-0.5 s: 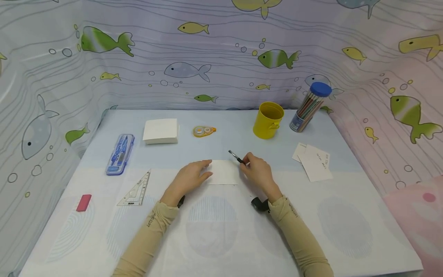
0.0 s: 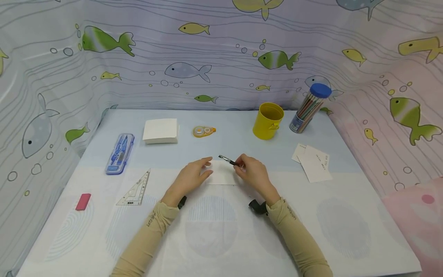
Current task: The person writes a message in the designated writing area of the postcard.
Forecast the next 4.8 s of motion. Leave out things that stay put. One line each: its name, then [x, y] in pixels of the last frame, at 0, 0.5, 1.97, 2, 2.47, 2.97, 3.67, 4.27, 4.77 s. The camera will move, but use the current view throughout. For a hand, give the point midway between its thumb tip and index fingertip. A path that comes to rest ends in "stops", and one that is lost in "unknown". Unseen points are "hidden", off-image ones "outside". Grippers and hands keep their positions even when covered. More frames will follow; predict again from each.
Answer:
black gel pen: [237, 165] [232, 168] [231, 171] [230, 171] [231, 168] [262, 151] [257, 153] [252, 157] [246, 161]
black pen cap: [224, 158] [218, 167] [218, 171] [218, 171] [218, 167] [191, 149] [190, 152] [193, 157] [189, 163]
left hand: [209, 165] [212, 166] [216, 173] [216, 173] [215, 171] [187, 151] [188, 154] [192, 159] [187, 165]
right hand: [232, 167] [227, 171] [224, 173] [224, 173] [225, 171] [257, 151] [247, 153] [243, 156] [235, 159]

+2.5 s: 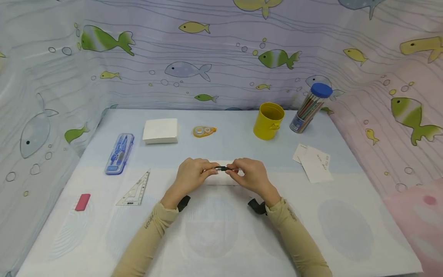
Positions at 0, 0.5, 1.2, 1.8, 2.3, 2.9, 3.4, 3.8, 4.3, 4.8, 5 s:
black gel pen: [231, 168] [262, 151] [258, 153] [252, 157] [246, 161] [244, 169] [240, 171] [238, 172] [240, 172] [250, 165] [249, 162]
black pen cap: [218, 168] [191, 149] [190, 152] [193, 158] [188, 164] [190, 167] [189, 170] [188, 171] [187, 170] stops
left hand: [215, 171] [187, 151] [188, 154] [192, 159] [187, 165] [187, 169] [186, 168] [184, 168] [193, 167] [206, 173] [206, 173]
right hand: [225, 171] [257, 152] [248, 153] [243, 156] [235, 160] [232, 166] [233, 166] [233, 169] [235, 169] [238, 162] [238, 159]

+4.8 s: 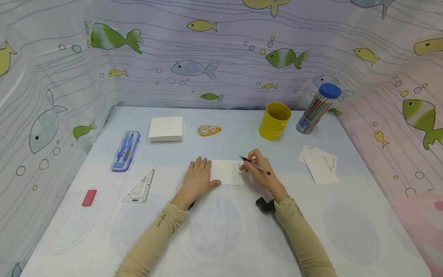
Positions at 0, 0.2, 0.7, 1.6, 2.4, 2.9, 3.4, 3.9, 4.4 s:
black gel pen: [255, 165] [254, 162] [252, 158] [237, 150] [231, 148] [227, 149] stops
right hand: [243, 162] [243, 159] [239, 153] [216, 149] [214, 153] stops

